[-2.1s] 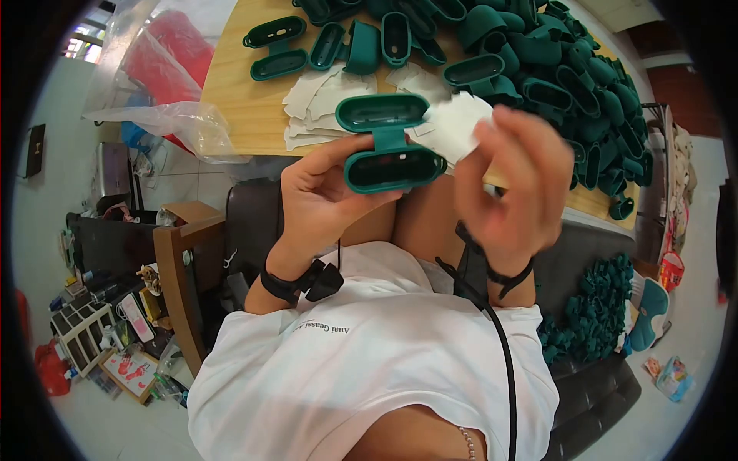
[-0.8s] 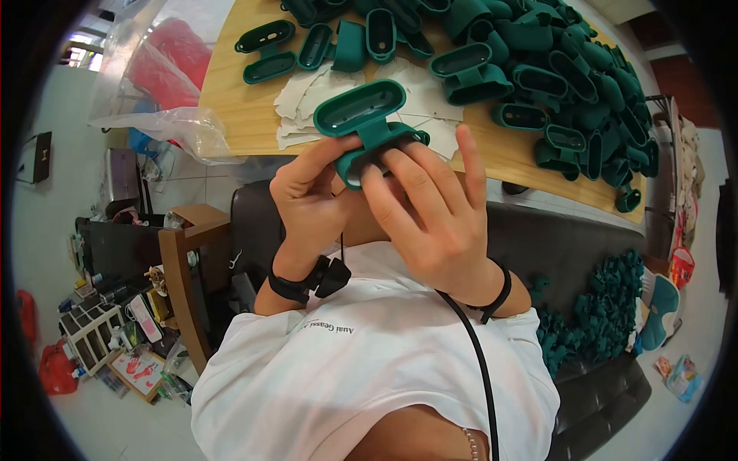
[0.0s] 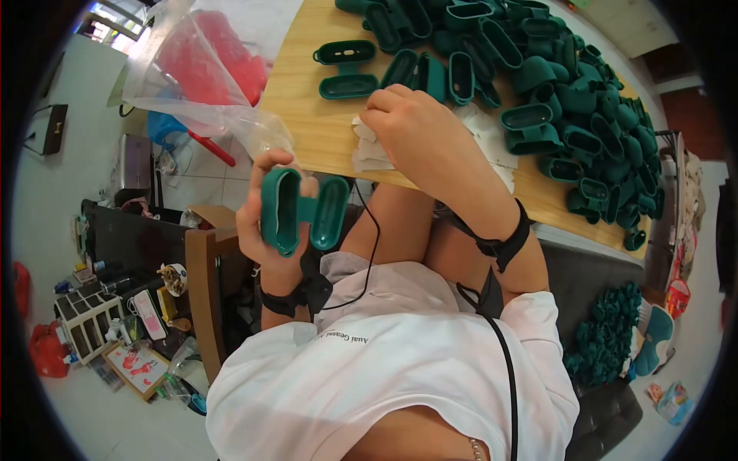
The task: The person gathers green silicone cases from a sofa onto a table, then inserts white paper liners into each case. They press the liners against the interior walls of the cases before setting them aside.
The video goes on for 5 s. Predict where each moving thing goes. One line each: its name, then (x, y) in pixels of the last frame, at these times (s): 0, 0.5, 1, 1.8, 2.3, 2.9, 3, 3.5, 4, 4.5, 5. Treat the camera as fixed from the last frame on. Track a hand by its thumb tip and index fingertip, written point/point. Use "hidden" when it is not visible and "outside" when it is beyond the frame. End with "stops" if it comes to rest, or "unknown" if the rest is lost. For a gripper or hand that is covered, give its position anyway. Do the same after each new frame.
green silicone case: (303, 211) (341, 210) (408, 220) (448, 230) (440, 227) (438, 232) (437, 229) (441, 228) (480, 192) (468, 175) (443, 159)
white paper liner: (280, 212) hidden hidden hidden hidden hidden hidden hidden (480, 221) (467, 205) (457, 186)
white paper liner: hidden (371, 95) (413, 223) (449, 226) (442, 218) (429, 226) (429, 224) (437, 222) hidden hidden hidden
left hand: (243, 193)/(283, 150) (305, 160)/(346, 159) (399, 184)/(437, 183) (443, 184)/(478, 195) (437, 176)/(472, 189) (435, 181)/(465, 195) (435, 178)/(464, 189) (437, 178)/(467, 190) (475, 240)/(467, 179) (458, 214)/(458, 171) (436, 193)/(432, 159)
right hand: (389, 132)/(374, 120) (386, 138)/(373, 115) (428, 248)/(422, 230) (450, 262)/(437, 244) (449, 260)/(440, 239) (460, 261)/(439, 240) (462, 257)/(440, 239) (453, 258)/(439, 241) (520, 260)/(516, 245) (481, 236)/(487, 224) (452, 244)/(457, 211)

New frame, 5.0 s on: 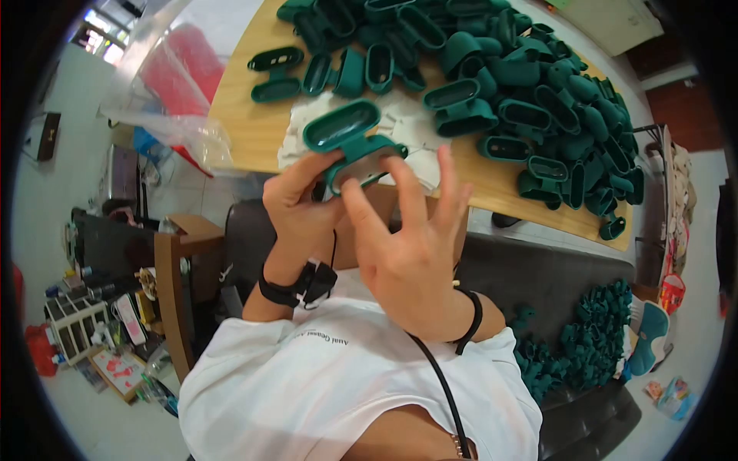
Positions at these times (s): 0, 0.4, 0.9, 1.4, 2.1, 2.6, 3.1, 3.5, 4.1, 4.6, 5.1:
green silicone case: (353, 145) (236, 103) hidden hidden hidden hidden hidden hidden hidden hidden hidden
green silicone case: (459, 107) (459, 107) (422, 119) (314, 183) (346, 170) (359, 170) (365, 170) (330, 204) (295, 220) (336, 196) (383, 216)
white paper liner: (363, 169) (247, 108) hidden hidden hidden hidden hidden hidden hidden hidden hidden
white paper liner: hidden hidden hidden (409, 130) (398, 132) (342, 207) (360, 197) (330, 225) (285, 243) hidden hidden
white paper liner: hidden hidden hidden hidden hidden hidden hidden (311, 120) (302, 111) (310, 207) (366, 226)
left hand: (351, 181)/(338, 145) (255, 121)/(223, 107) (327, 166)/(308, 108) (355, 215)/(353, 167) (371, 202)/(373, 165) (379, 204)/(380, 158) (376, 199)/(389, 166) (342, 232)/(348, 188) (290, 269)/(299, 207) (292, 160)/(337, 181) (372, 181)/(400, 205)
right hand: (362, 229)/(354, 191) (405, 177)/(400, 144) (445, 152)/(445, 134) (423, 144)/(421, 126) (408, 157)/(405, 137) (370, 226)/(356, 199) (380, 226)/(366, 209) (343, 249)/(331, 229) (324, 130)/(316, 121) (337, 226)/(326, 228) (394, 240)/(390, 228)

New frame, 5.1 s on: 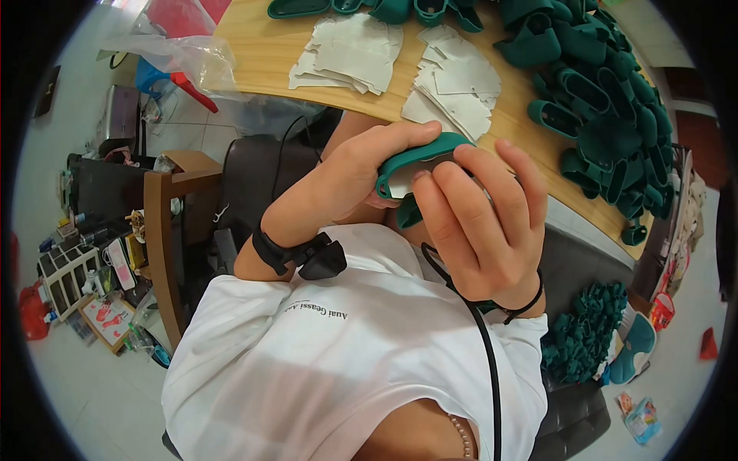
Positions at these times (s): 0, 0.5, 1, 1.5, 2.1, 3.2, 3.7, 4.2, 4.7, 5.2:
green silicone case: (583, 93) (583, 93) (583, 93) (583, 93) (583, 93) (380, 138) (346, 120) (374, 102) (408, 103) (397, 103)
white paper liner: (407, 179) (420, 180) (421, 171) (423, 153) (413, 143) hidden hidden hidden hidden hidden
white paper liner: hidden hidden hidden hidden hidden hidden (454, 72) (494, 67) (403, 138) (404, 135)
left hand: (414, 123)/(443, 158) (424, 128)/(452, 153) (429, 120)/(448, 159) (407, 104)/(438, 140) (385, 101)/(427, 127) (426, 190)/(432, 114) (385, 170)/(397, 117) (404, 161)/(401, 98) (438, 141)/(445, 95) (424, 146)/(434, 88)
right hand: (433, 201)/(433, 186) (436, 216)/(438, 198) (430, 216)/(430, 185) (423, 193)/(418, 176) (419, 185)/(402, 167) (427, 202)/(407, 182) (469, 93)/(467, 70) (505, 74)/(516, 70) (411, 172)/(418, 153) (418, 181)/(410, 150)

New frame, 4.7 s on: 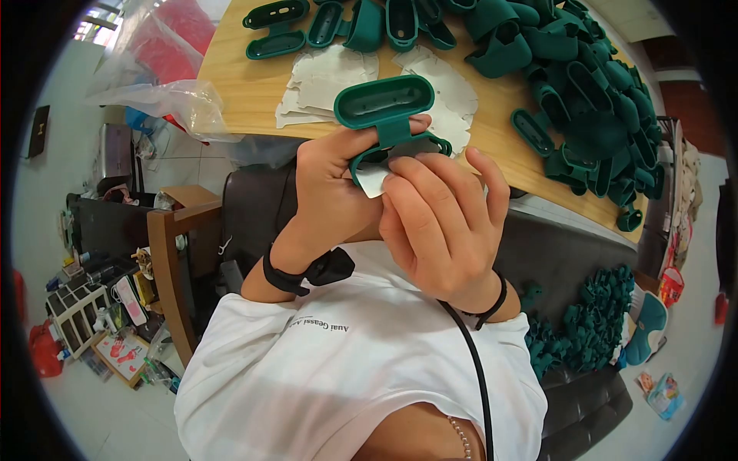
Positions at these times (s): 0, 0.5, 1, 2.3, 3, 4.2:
green silicone case: (391, 127) (382, 129) (381, 131) (349, 134) (195, 146) (262, 155)
white paper liner: (386, 169) (387, 166) (383, 168) (357, 165) hidden hidden
white paper liner: hidden hidden hidden hidden (307, 84) (378, 51)
left hand: (420, 166)/(421, 122) (408, 171)/(410, 116) (408, 170)/(405, 120) (379, 166)/(367, 117) (161, 162)/(229, 135) (231, 123)/(303, 117)
right hand: (398, 200)/(401, 183) (405, 207)/(394, 180) (385, 220)/(369, 181) (314, 252)/(332, 182) (319, 105)/(326, 86) (397, 63)/(400, 51)

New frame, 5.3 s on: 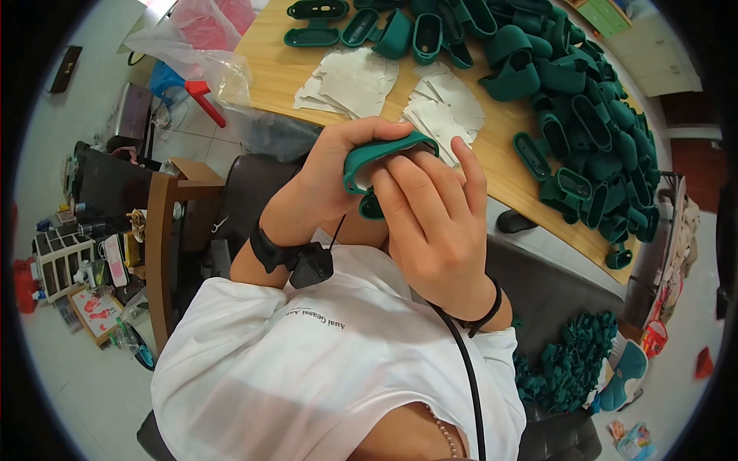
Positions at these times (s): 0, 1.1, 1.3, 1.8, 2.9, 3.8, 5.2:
green silicone case: (378, 165) (418, 123) (341, 69) hidden hidden hidden hidden
green silicone case: (430, 38) (430, 38) (430, 38) (435, 36) (368, 138) (398, 133) (268, 109)
white paper liner: hidden (406, 150) (347, 99) hidden hidden hidden hidden
white paper liner: hidden hidden hidden hidden (442, 116) (401, 161) hidden
white paper liner: hidden hidden hidden hidden hidden (363, 71) (341, 71)
left hand: (374, 115)/(418, 144) (402, 166)/(410, 114) (329, 111)/(323, 63) (298, 52)/(296, 14) (388, 186)/(401, 138) (409, 168)/(424, 133) (221, 118)/(267, 98)
right hand: (386, 206)/(387, 177) (410, 206)/(402, 159) (384, 202)/(355, 148) (430, 85)/(424, 72) (434, 136)/(446, 127) (405, 204)/(411, 177) (354, 100)/(357, 93)

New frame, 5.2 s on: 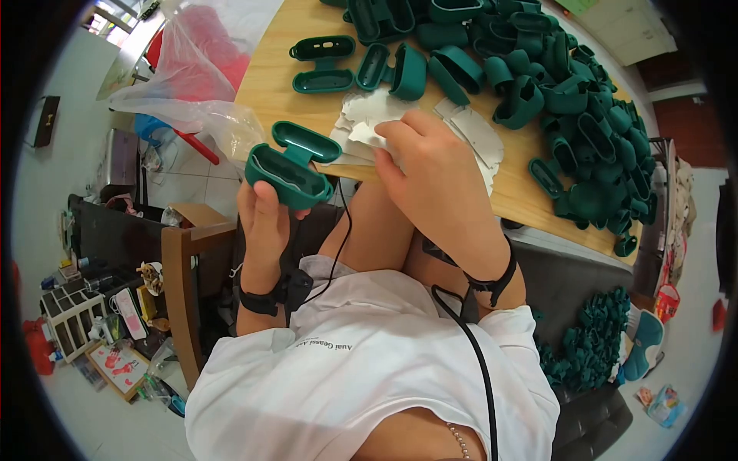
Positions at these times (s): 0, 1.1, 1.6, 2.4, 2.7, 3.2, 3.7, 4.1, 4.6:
green silicone case: (293, 165) (403, 199) (411, 195) (468, 180) (456, 175) (444, 170) (208, 68) hidden hidden
green silicone case: (545, 179) (545, 179) (545, 179) (545, 179) (545, 179) (545, 179) (547, 164) (535, 149) (421, 228)
white paper liner: hidden hidden hidden (453, 202) (445, 197) (436, 190) hidden hidden hidden
white paper liner: (371, 122) (399, 202) (416, 188) hidden hidden hidden hidden hidden hidden
left hand: (251, 185)/(290, 152) (403, 135)/(411, 172) (405, 141)/(432, 173) (448, 212)/(431, 178) (436, 206)/(422, 173) (423, 202)/(412, 174) (243, 74)/(188, 59) (442, 217)/(453, 173) (437, 289)/(461, 221)
right hand: (384, 149)/(386, 141) (423, 225)/(419, 197) (415, 233)/(411, 202) (449, 245)/(458, 222) (433, 249)/(443, 225) (427, 241)/(429, 216) (563, 166)/(569, 149) (549, 172)/(547, 160) (493, 168)/(505, 145)

